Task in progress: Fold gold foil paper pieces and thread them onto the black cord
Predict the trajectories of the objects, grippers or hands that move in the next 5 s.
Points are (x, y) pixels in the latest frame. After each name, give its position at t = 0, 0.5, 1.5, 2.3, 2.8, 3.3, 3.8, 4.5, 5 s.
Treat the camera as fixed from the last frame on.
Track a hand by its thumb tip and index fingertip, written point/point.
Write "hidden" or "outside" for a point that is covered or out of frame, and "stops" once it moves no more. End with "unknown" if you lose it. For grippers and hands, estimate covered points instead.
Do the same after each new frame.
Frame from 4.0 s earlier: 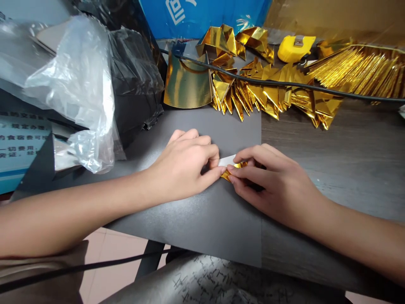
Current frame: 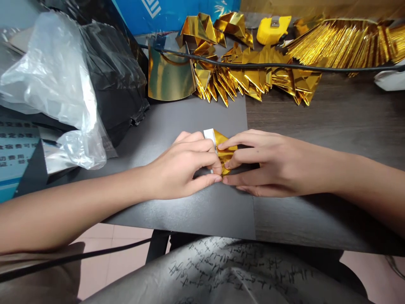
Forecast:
folded gold foil paper piece: (223, 153) (223, 152) (223, 152) (223, 152) (223, 153) (223, 152) (219, 160) (224, 165) (226, 167)
left hand: (220, 176)/(216, 176) (221, 175)/(218, 174) (222, 175)/(217, 160) (220, 175)/(213, 174) (220, 172)/(214, 170) (219, 172)/(213, 166) (215, 158)/(219, 144) (222, 173)/(225, 152) (225, 172)/(237, 150)
right hand: (240, 189)/(226, 186) (242, 188)/(229, 186) (237, 188)/(220, 186) (238, 188)/(223, 189) (237, 188)/(224, 188) (238, 189)/(222, 185) (244, 191)/(229, 187) (263, 156)/(242, 152) (247, 152)/(242, 148)

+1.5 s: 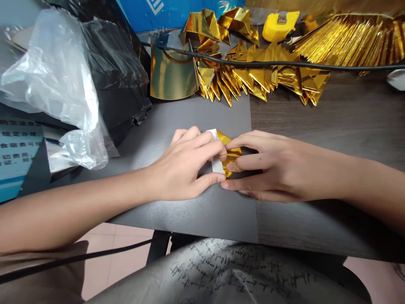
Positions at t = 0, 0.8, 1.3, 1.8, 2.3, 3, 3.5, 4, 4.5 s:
folded gold foil paper piece: (226, 154) (226, 154) (226, 154) (226, 154) (221, 161) (227, 167) (229, 169) (227, 180) (223, 210)
left hand: (225, 176)/(220, 162) (223, 177)/(215, 175) (223, 173)/(217, 172) (221, 174)/(216, 167) (217, 159)/(222, 145) (225, 175)/(228, 153) (228, 174)/(240, 152) (227, 182)/(231, 165) (221, 219)/(230, 209)
right hand: (240, 191)/(223, 188) (241, 190)/(225, 191) (240, 190)/(227, 190) (241, 191)/(224, 187) (248, 194)/(232, 189) (268, 159)/(245, 154) (250, 154)/(245, 149) (249, 218)/(237, 186) (228, 254)/(245, 261)

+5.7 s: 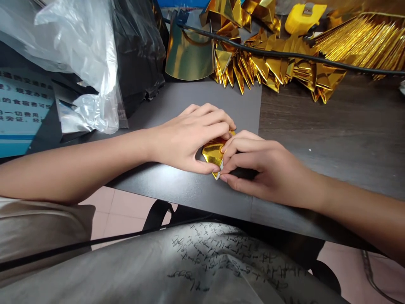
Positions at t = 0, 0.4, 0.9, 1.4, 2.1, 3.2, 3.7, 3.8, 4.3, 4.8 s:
left hand: (218, 169)/(223, 147) (217, 169)/(225, 147) (216, 168)/(225, 147) (217, 168)/(226, 146) (217, 168)/(226, 146) (216, 168)/(226, 146) (218, 170)/(227, 146) (219, 170)/(227, 147) (218, 170)/(226, 147) (213, 162)/(240, 151)
right hand: (225, 176)/(224, 180) (223, 173)/(223, 179) (222, 172)/(223, 176) (225, 186)/(224, 182) (234, 191)/(227, 187) (226, 191)/(224, 187) (237, 185)/(224, 184) (238, 186)/(225, 184) (238, 183)/(227, 179) (246, 146)/(242, 148)

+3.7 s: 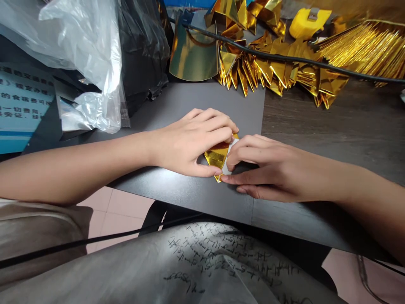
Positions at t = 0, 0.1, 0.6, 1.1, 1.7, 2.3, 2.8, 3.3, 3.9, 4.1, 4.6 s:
folded gold foil paper piece: (220, 157) (221, 156) (222, 156) (224, 158) (226, 156) (231, 173) (227, 203) (226, 196) stops
left hand: (221, 173)/(230, 149) (221, 172)/(230, 149) (221, 172)/(228, 149) (216, 164)/(242, 154) (212, 176)/(203, 168) (203, 209)/(203, 182) (203, 211)/(203, 209) (205, 195)/(197, 196) (205, 191)/(195, 193) stops
right hand: (239, 188)/(226, 187) (240, 189)/(227, 186) (241, 186)/(229, 182) (249, 150)/(245, 151) (249, 158)/(246, 158) (249, 220)/(254, 194) (253, 221)/(252, 226) (250, 212)/(251, 217) (248, 209)/(253, 216) (250, 209)/(255, 217) (250, 206)/(257, 218)

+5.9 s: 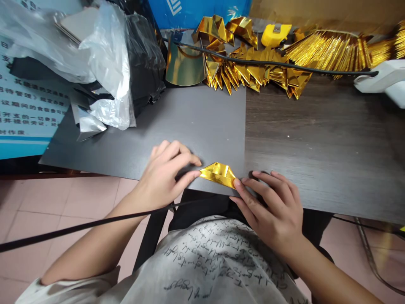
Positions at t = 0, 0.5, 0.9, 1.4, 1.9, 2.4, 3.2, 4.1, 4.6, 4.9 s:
folded gold foil paper piece: (218, 175) (232, 178) (237, 109) (237, 98) (238, 96) (242, 90) (236, 85) (240, 82) (254, 53) (252, 63)
left hand: (198, 171)/(198, 167) (213, 182)/(211, 180) (221, 99)/(218, 106) (230, 94)/(225, 101) (231, 99)/(220, 106) (231, 95)/(235, 95) (227, 87)/(230, 72) (243, 89)/(227, 98) (257, 63)/(250, 69) (255, 70)/(253, 58)
right hand: (235, 193)/(236, 183) (253, 178)/(253, 181) (253, 107)/(247, 102) (248, 93)/(245, 97) (248, 96)/(241, 97) (254, 90)/(244, 91) (250, 82)/(245, 89) (251, 79)/(248, 86) (268, 45)/(262, 48) (267, 60)/(258, 63)

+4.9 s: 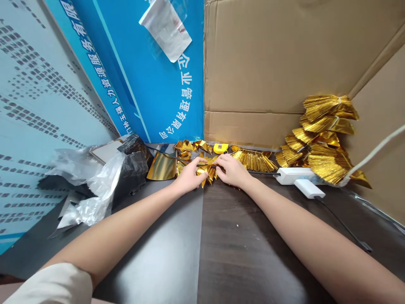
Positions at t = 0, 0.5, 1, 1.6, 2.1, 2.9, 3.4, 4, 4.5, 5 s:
left hand: (207, 174)/(207, 165) (212, 175)/(211, 173) (208, 174)/(210, 169) (210, 170)/(206, 162) (209, 167)/(204, 161) (209, 183)/(211, 180) (210, 183)/(210, 175) (204, 179)/(206, 176) stops

